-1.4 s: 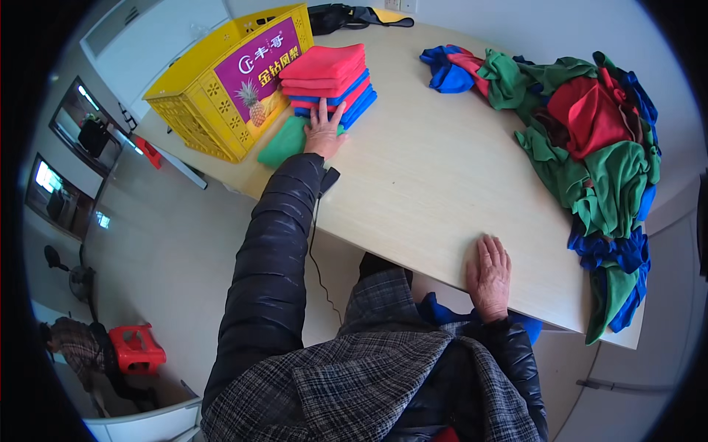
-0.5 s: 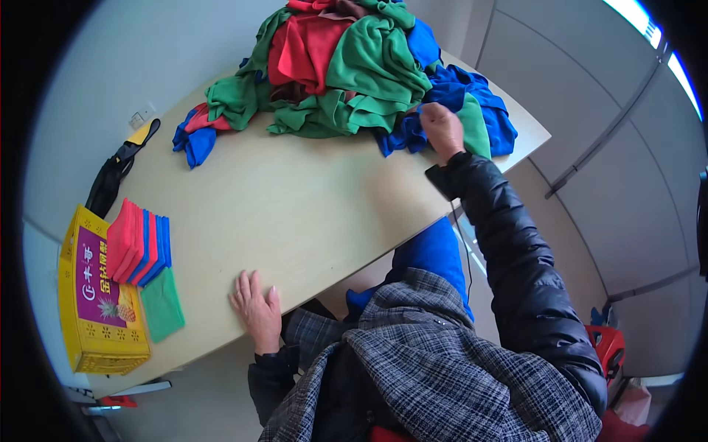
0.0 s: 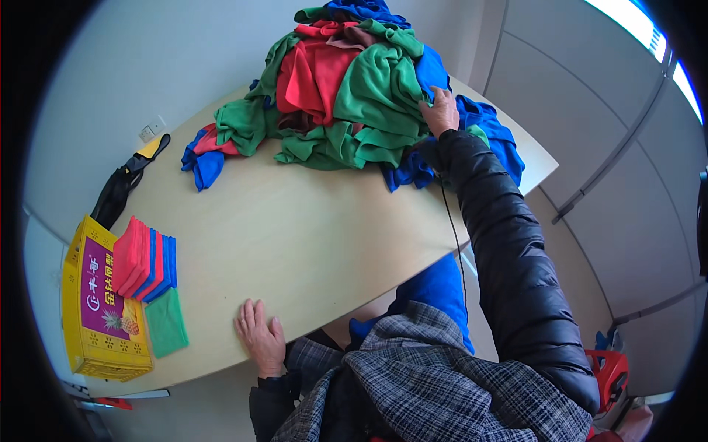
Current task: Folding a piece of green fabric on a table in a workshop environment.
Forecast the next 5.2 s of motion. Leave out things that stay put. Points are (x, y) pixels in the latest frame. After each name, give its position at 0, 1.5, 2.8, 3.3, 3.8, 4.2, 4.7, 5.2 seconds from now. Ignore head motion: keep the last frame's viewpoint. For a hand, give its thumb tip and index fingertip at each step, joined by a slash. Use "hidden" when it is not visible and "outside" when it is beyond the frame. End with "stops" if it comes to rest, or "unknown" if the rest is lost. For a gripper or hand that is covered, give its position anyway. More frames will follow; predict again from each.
green microfiber towel: (379, 91) (311, 293) (280, 301) (305, 290) (316, 291) (314, 293) (301, 277) (298, 274)
left hand: (274, 321)/(257, 304) (287, 345)/(288, 328) (171, 306)/(164, 306) (184, 308)/(177, 311) (188, 316)/(187, 316) (180, 318)/(180, 316) (133, 303)/(134, 294) (152, 277)/(156, 279)
right hand: (421, 100)/(430, 89) (307, 322)/(291, 314) (400, 183)/(399, 178) (412, 169)/(413, 161) (407, 240)/(403, 229) (410, 236)/(407, 233) (432, 147)/(430, 145) (400, 136)/(399, 141)

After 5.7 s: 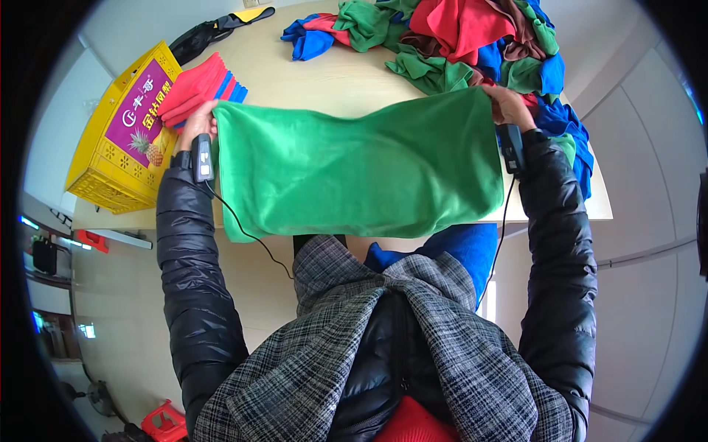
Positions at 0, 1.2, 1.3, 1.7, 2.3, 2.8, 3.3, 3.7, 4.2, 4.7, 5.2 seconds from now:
green microfiber towel: (360, 169) (368, 176) (372, 177) (375, 179) (381, 166) (380, 176) (419, 97) (396, 83) (386, 103) (396, 94) (446, 69)
left hand: (217, 99)/(220, 104) (341, 124)/(337, 129) (364, 137)/(360, 140) (379, 167)/(373, 165) (370, 155)/(370, 153) (356, 112)/(353, 108) (294, 2)/(289, 9) outside/(260, 3) (238, 23)/(247, 21) (246, 32)/(253, 28) outside
right hand: (485, 87)/(478, 90) (401, 134)/(400, 140) (391, 140)/(390, 145) (385, 161)/(387, 161) (392, 176)/(392, 170) (406, 197)/(401, 188) (538, 99)/(529, 87) (526, 64)/(518, 54) (515, 50)/(506, 42) (530, 41)/(520, 32) (578, 54)/(567, 41)

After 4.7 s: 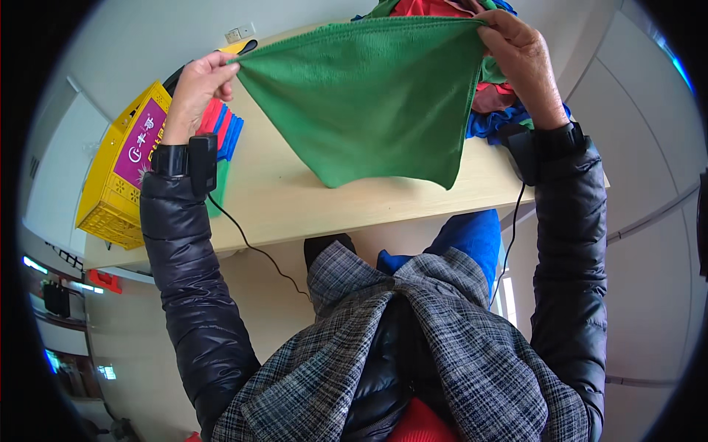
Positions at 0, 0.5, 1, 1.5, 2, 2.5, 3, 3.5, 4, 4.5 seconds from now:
green microfiber towel: (371, 102) (412, 72) (346, 152) (346, 152) (342, 160) (339, 162) (341, 162) (343, 165) (340, 167) (334, 155)
left hand: (236, 66)/(241, 62) (296, 16)/(303, 15) (260, 133)/(261, 128) (304, 226)/(300, 212) (294, 219)/(292, 215) (294, 224)/(294, 219) (288, 227)/(288, 221) (282, 228)/(282, 223) (288, 236)/(286, 227) (264, 207)/(263, 201)
right hand: (481, 30)/(471, 24) (526, 31)/(515, 21) (311, 197)/(305, 191) (434, 163)/(435, 157) (426, 162)/(431, 159) (425, 162)/(430, 160) (422, 162)/(425, 160) (425, 185)/(424, 176) (425, 193)/(423, 187) (441, 158)/(434, 151)

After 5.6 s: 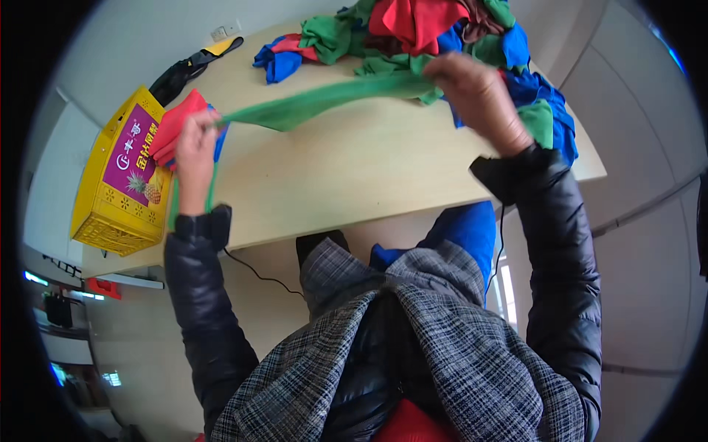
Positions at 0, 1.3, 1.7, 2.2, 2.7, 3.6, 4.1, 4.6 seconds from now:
green microfiber towel: (315, 102) (349, 152) (347, 154) (349, 152) (360, 147) (365, 150) (362, 142) (360, 140)
left hand: (215, 127)/(215, 123) (391, 186)/(389, 183) (398, 200)/(396, 195) (387, 194)/(387, 190) (381, 187)/(379, 184) (377, 189)/(378, 183) (367, 182)/(365, 176) (364, 183)/(360, 181)
right hand: (439, 81)/(430, 73) (414, 204)/(414, 194) (413, 199)/(415, 194) (403, 204)/(405, 195) (398, 193)/(401, 190) (382, 196)/(387, 190) (379, 196)/(384, 187) (376, 194)/(380, 188)

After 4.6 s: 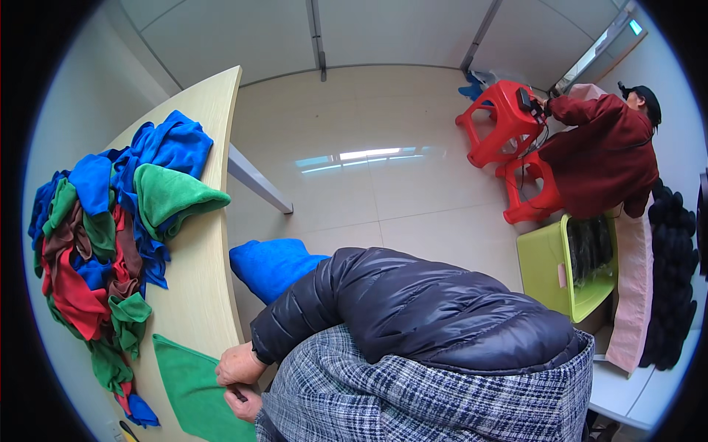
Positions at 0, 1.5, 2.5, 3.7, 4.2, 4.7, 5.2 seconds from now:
green microfiber towel: (197, 392) (200, 392) (212, 408) (217, 411) (205, 414) outside (158, 438)
left hand: (233, 382)/(232, 384) (233, 385)/(230, 385) (237, 383)/(233, 384) outside outside outside unknown

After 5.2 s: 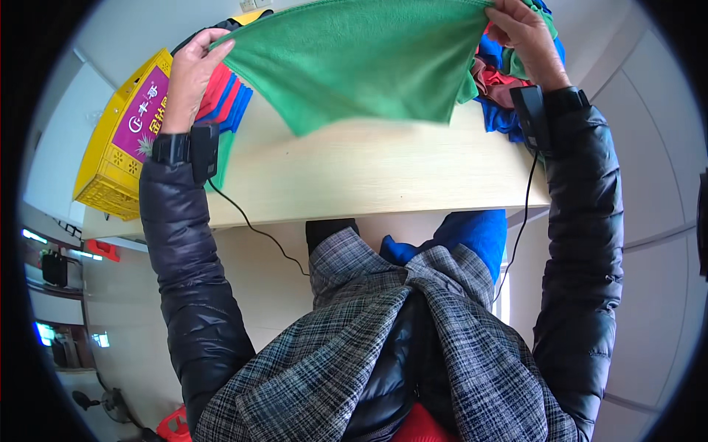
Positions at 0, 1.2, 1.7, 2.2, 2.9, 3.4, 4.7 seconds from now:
green microfiber towel: (360, 61) (362, 162) (362, 162) (362, 162) (362, 162) (362, 162) (356, 157)
left hand: (235, 45)/(234, 41) (350, 130)/(342, 110) (336, 126)/(325, 106) unknown
right hand: (486, 20)/(480, 17) (385, 125)/(394, 103) unknown

